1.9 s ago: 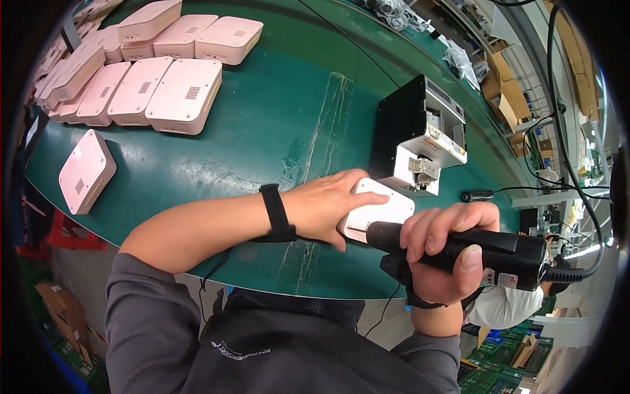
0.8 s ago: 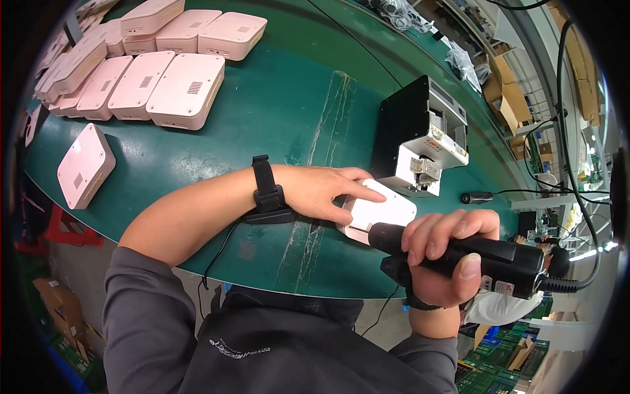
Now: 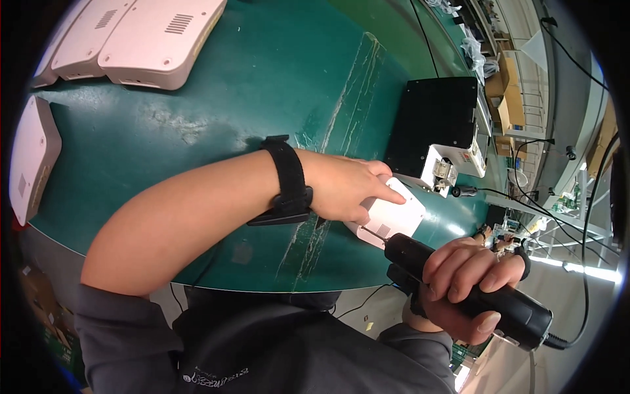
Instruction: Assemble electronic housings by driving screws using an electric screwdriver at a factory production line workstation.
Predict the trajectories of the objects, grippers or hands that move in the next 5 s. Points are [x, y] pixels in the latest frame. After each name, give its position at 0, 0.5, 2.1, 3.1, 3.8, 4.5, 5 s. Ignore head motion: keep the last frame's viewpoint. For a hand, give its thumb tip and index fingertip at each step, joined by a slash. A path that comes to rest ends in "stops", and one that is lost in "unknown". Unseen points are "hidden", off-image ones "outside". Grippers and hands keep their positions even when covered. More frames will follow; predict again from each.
black electric screwdriver: [471, 288] [491, 258] [443, 190] hidden hidden [461, 235] [515, 246]
pink plastic housing: [388, 212] [391, 211] [473, 77] stops
pink plastic housing: [33, 160] [33, 160] [33, 160] [33, 160] [33, 160] [83, 159] [391, 225]
left hand: [362, 216]/[402, 201] [361, 240]/[401, 202] [294, 72]/[310, 78] [407, 161]/[397, 171] [218, 206]/[147, 151] [95, 230]/[56, 160] [350, 247]/[404, 213]
right hand: [482, 336]/[497, 277] [516, 257]/[507, 251] [455, 195]/[447, 198] [454, 188]/[443, 195] [465, 179]/[455, 180] [476, 228]/[474, 222] [523, 238]/[521, 228]

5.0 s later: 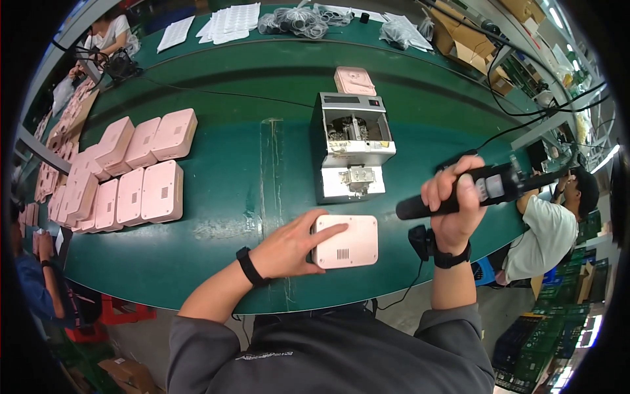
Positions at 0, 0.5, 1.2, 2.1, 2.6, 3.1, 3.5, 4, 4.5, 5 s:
black electric screwdriver: [463, 193] [433, 163] [433, 177] [438, 174] [420, 173] [398, 178] [416, 178] [415, 171] [355, 190] [332, 212]
pink plastic housing: [345, 241] [335, 237] hidden [336, 233] [333, 233] [333, 232] [334, 234] [335, 233] [330, 236] [327, 238]
left hand: [320, 270]/[344, 228] [314, 265]/[331, 224] unknown
right hand: [466, 178]/[460, 168] [426, 148]/[424, 138] [426, 166]/[424, 156] [433, 156]/[429, 149] [415, 154]/[411, 144] [387, 167]/[387, 157] [409, 159]/[408, 149] [413, 152]/[409, 141] [337, 186]/[343, 163] [289, 215]/[301, 191]

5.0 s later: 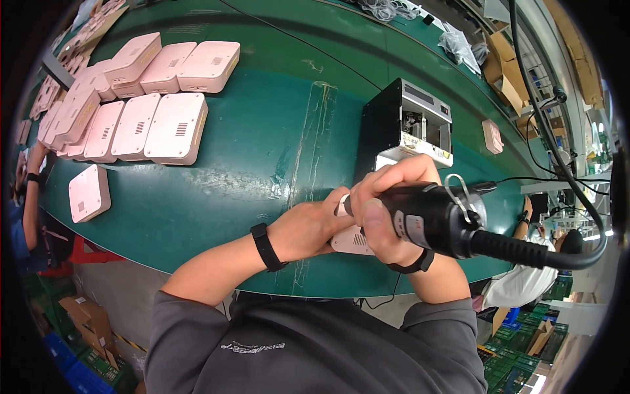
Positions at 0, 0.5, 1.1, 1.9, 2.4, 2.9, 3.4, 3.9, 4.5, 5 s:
black electric screwdriver: [413, 214] [494, 204] [491, 207] [490, 175] [489, 216] [468, 254] [472, 232] [484, 193] [458, 268] [446, 262]
pink plastic housing: [356, 227] [372, 234] [403, 238] [403, 229] [392, 228] [392, 228] [392, 228] [383, 224] [368, 227] [364, 223]
left hand: [335, 249]/[359, 218] [332, 248]/[362, 213] [318, 250]/[348, 213] [323, 239]/[354, 201] [323, 240]/[357, 201] unknown
right hand: [360, 203]/[383, 180] [504, 186]/[500, 172] [495, 188]/[489, 177] [493, 150]/[486, 148] [498, 196]/[488, 187] [471, 253]/[471, 233] [473, 221]/[472, 208] [492, 175]/[483, 166] [457, 273]/[459, 239] [443, 263]/[448, 232]

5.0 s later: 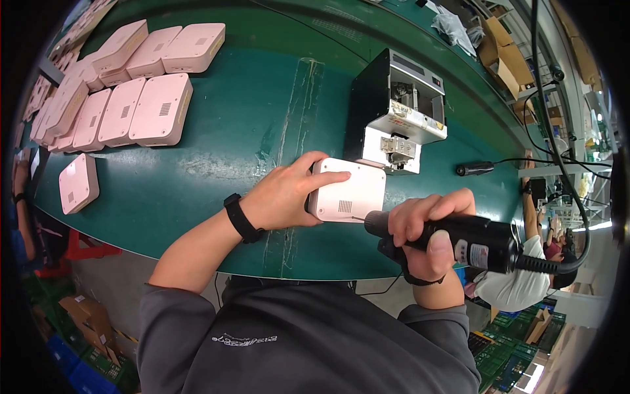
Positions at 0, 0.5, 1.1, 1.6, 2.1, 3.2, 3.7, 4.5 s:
black electric screwdriver: [443, 236] [485, 158] [421, 251] [388, 247] [483, 226] [458, 231] [460, 211] [492, 150]
pink plastic housing: [348, 191] [355, 189] [330, 193] [324, 195] [423, 209] [347, 1] stops
pink plastic housing: [160, 109] [160, 109] [160, 109] [160, 109] [160, 109] [160, 109] [163, 113] [353, 214]
left hand: [316, 219]/[348, 177] [318, 222]/[350, 176] [324, 217]/[352, 175] [320, 217]/[351, 176] [264, 245]/[293, 198] [288, 63]/[285, 68] [190, 139]/[172, 98] [323, 235]/[351, 193]
right hand: [440, 237]/[444, 204] [500, 142]/[491, 129] [418, 283]/[435, 216] [386, 264]/[400, 210] [505, 220]/[497, 199] [464, 217]/[465, 209] [475, 198]/[469, 193] [494, 128]/[492, 121]

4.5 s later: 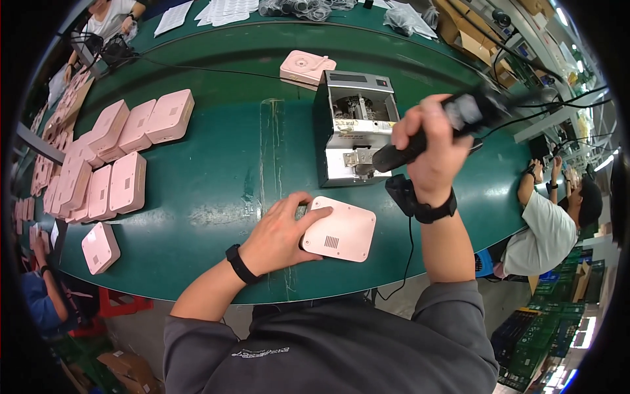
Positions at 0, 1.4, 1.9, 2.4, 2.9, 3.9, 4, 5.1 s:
black electric screwdriver: [440, 130] [442, 163] [428, 156] [415, 180] [396, 202] [414, 171] [412, 170] [440, 136]
pink plastic housing: [339, 230] [329, 220] [330, 218] [327, 219] [327, 219] [329, 218] [329, 218] [359, 221]
left hand: [316, 254]/[330, 211] [314, 250]/[328, 201] [315, 249]/[330, 200] [319, 235]/[319, 204] [317, 234]/[308, 226] [318, 257]/[327, 204] [318, 257]/[327, 205] [342, 249]/[362, 205]
right hand: [434, 107]/[431, 101] [432, 142]/[428, 133] [424, 135]/[415, 123] [443, 161]/[414, 144] [428, 194]/[398, 166] [416, 154]/[407, 136] [413, 153]/[404, 136] [427, 116]/[424, 109]

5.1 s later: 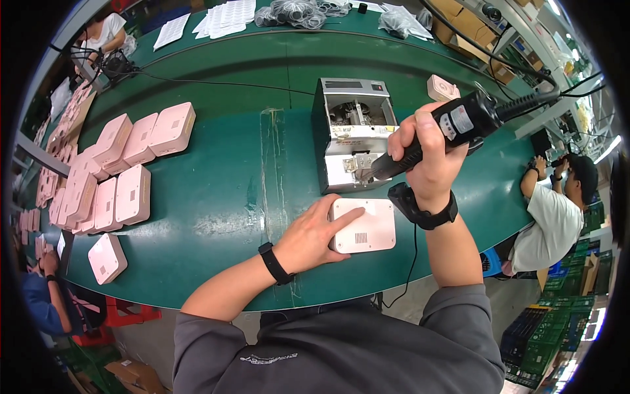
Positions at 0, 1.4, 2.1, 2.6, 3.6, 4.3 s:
black electric screwdriver: [436, 136] [429, 247] [483, 178] [432, 138] [427, 207] [431, 198]
pink plastic housing: [362, 225] [340, 218] [343, 223] [326, 219] stops
left hand: [346, 253]/[364, 209] [328, 236]/[337, 202] [319, 256]/[337, 206] [304, 253]/[320, 205] [303, 250]/[323, 202] [311, 256]/[322, 200]
right hand: [422, 116]/[420, 109] [378, 286]/[415, 234] [468, 153]/[467, 150] [418, 116]/[414, 115] [436, 200]/[422, 185] [459, 181]/[432, 166]

